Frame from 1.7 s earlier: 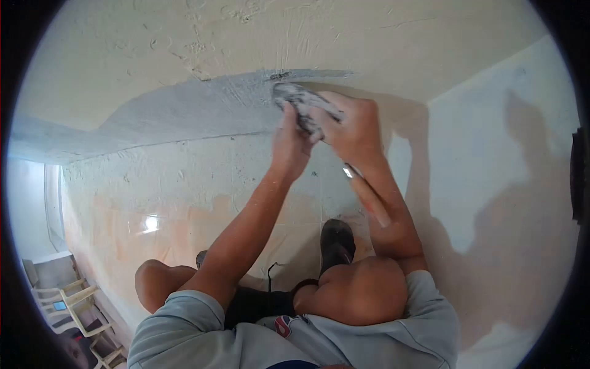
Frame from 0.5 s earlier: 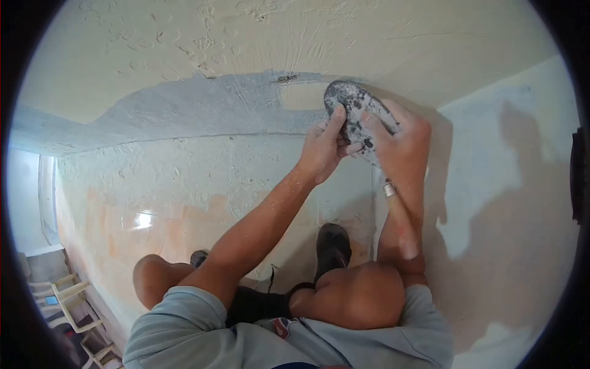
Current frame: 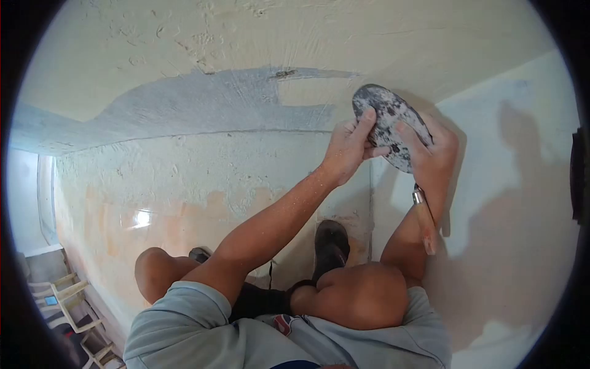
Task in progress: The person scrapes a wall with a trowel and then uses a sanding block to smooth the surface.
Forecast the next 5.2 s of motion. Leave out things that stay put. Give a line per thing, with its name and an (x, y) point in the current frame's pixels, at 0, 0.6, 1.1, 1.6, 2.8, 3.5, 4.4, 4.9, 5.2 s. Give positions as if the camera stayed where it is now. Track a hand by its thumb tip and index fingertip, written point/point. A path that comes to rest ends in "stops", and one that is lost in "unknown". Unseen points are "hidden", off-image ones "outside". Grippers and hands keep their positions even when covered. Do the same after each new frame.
oval metal trowel with wooden handle: (389, 127) (370, 126) (305, 112) (288, 109) (343, 111) (291, 102) (305, 115) (311, 110) (374, 131)
left hand: (366, 111)/(380, 125) (351, 109)/(366, 124) (286, 104)/(309, 112) (269, 105)/(292, 103) (326, 98)/(344, 112) (277, 98)/(303, 101) (288, 107)/(309, 115) (295, 102)/(317, 110) (355, 113)/(368, 133)
right hand: (397, 122)/(400, 116) (383, 120)/(386, 114) (315, 109)/(321, 109) (296, 106)/(302, 97) (364, 106)/(367, 101) (300, 97)/(302, 88) (315, 114)/(320, 105) (322, 109)/(331, 108) (384, 128)/(387, 122)

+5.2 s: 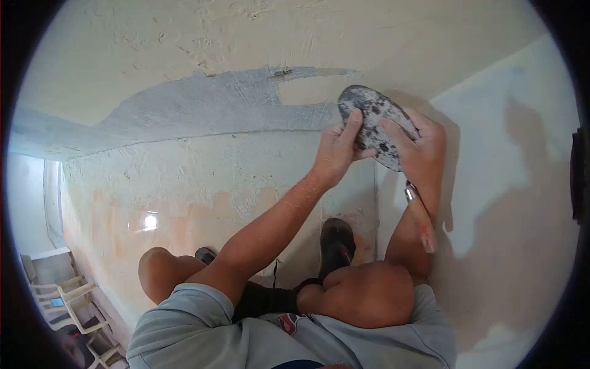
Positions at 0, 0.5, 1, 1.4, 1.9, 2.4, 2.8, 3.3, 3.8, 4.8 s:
oval metal trowel with wooden handle: (374, 127) (302, 113) (312, 104) (386, 121) (389, 120) (312, 105) (332, 105) (371, 122) (310, 113) (299, 105)
left hand: (355, 109)/(370, 129) (286, 106)/(308, 112) (300, 100)/(324, 98) (368, 104)/(383, 118) (370, 103)/(382, 120) (295, 99)/(318, 101) (317, 101)/(338, 109) (352, 105)/(367, 122) (296, 110)/(316, 118) (287, 107)/(313, 102)
right hand: (384, 123)/(387, 117) (311, 111)/(320, 105) (323, 103)/(326, 94) (398, 116)/(400, 112) (403, 117)/(406, 113) (321, 105)/(327, 96) (338, 104)/(343, 101) (383, 115)/(388, 116) (321, 107)/(327, 106) (304, 102)/(311, 98)

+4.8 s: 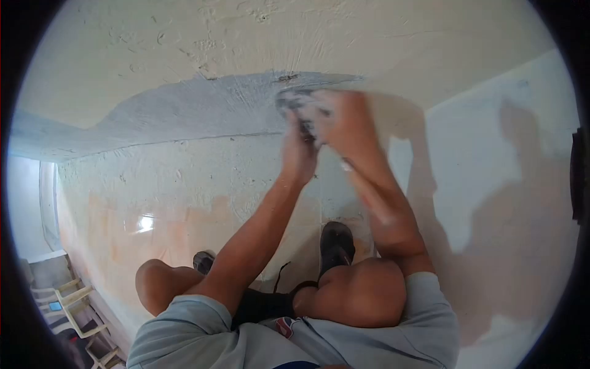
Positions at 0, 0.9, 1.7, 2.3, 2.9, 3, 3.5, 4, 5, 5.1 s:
oval metal trowel with wooden handle: (302, 111) (380, 132) (323, 106) (316, 109) (323, 119) (320, 121) (278, 117) (319, 118) (365, 131) (370, 127)
left hand: (290, 112)/(316, 108) (361, 113)/(376, 127) (312, 107)/(338, 111) (308, 108)/(333, 113) (310, 111)/(332, 112) (306, 114)/(326, 116) (265, 120)/(287, 111) (307, 114)/(330, 116) (348, 116)/(368, 127) (352, 111)/(373, 125)
right hand: (309, 109)/(315, 104) (397, 125)/(399, 125) (338, 106)/(343, 106) (326, 107)/(335, 112) (334, 107)/(343, 108) (333, 112)/(343, 111) (286, 107)/(296, 112) (324, 109)/(335, 110) (376, 121)/(383, 126) (378, 114)/(381, 119)

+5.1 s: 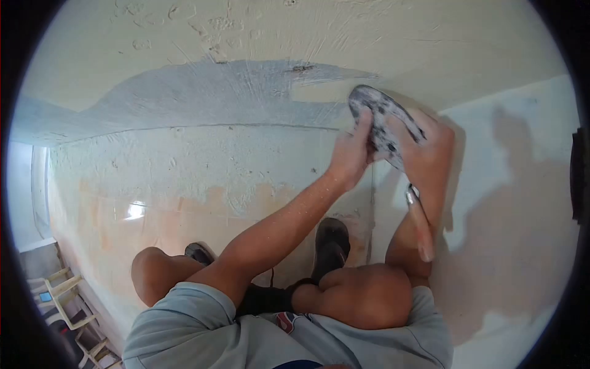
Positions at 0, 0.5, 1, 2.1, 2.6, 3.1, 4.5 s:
oval metal trowel with wooden handle: (382, 126) (375, 125) (363, 117) (391, 129) (335, 138) (278, 147) (284, 136)
left hand: (364, 109)/(381, 124) (355, 109)/(376, 122) (345, 105)/(368, 114) (365, 107)/(381, 120) (323, 124)/(331, 139) (279, 135)/(266, 151) (287, 117)/(283, 128)
right hand: (393, 115)/(395, 120) (391, 120)/(392, 120) (377, 115)/(384, 123) (405, 118)/(409, 127) (347, 137)/(349, 141) (290, 131)/(284, 138) (297, 113)/(294, 125)

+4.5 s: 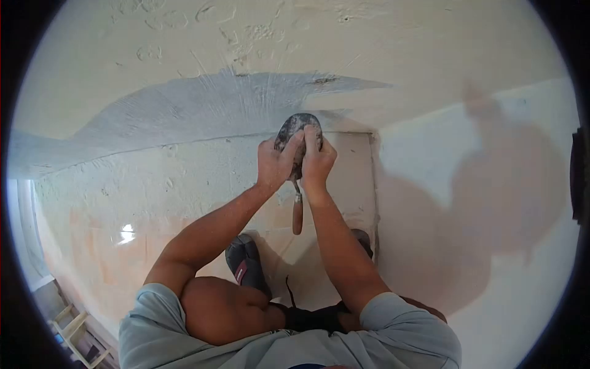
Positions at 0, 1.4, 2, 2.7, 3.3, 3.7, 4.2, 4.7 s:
oval metal trowel with wooden handle: (298, 148) (294, 146) (267, 160) (301, 123) (327, 113) (283, 121) (264, 138) (255, 142)
left hand: (301, 128)/(294, 139) (297, 130)/(290, 145) (272, 160)/(269, 160) (307, 127)/(297, 131) (333, 121)/(321, 120) (289, 129)/(281, 129) (273, 142)/(265, 144) (263, 145)/(255, 146)
right hand: (310, 123)/(305, 135) (305, 124)/(301, 133) (284, 140)/(271, 155) (326, 107)/(297, 122) (353, 103)/(323, 104) (302, 109)/(278, 123) (283, 122)/(260, 135) (275, 127)/(252, 143)

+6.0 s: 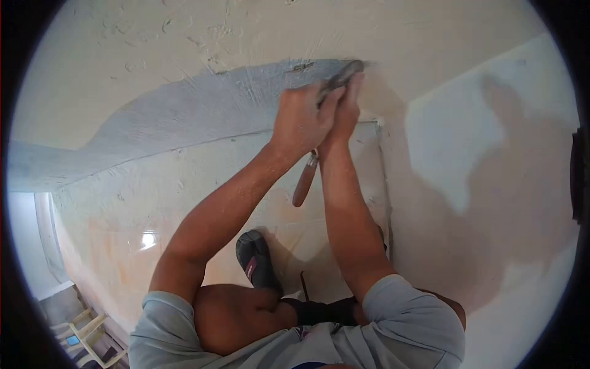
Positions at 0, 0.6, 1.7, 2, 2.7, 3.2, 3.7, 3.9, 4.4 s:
oval metal trowel with wooden handle: (334, 87) (336, 86) (391, 90) (308, 165) (273, 142) (255, 140) (255, 130) (249, 142) (248, 143)
left hand: (330, 91)/(320, 91) (341, 94)/(328, 95) (381, 99)/(367, 98) (310, 150)/(302, 158) (275, 148)/(273, 150) (256, 149)/(254, 148) (257, 138)/(254, 137) (251, 150)/(248, 147) (249, 151)/(245, 148)
right hand: (360, 79)/(325, 88) (357, 82)/(325, 91) (383, 94)/(358, 85) (328, 150)/(310, 148) (295, 123)/(274, 133) (269, 125)/(255, 142) (273, 114)/(256, 128) (265, 127)/(248, 143) (265, 125)/(245, 139)

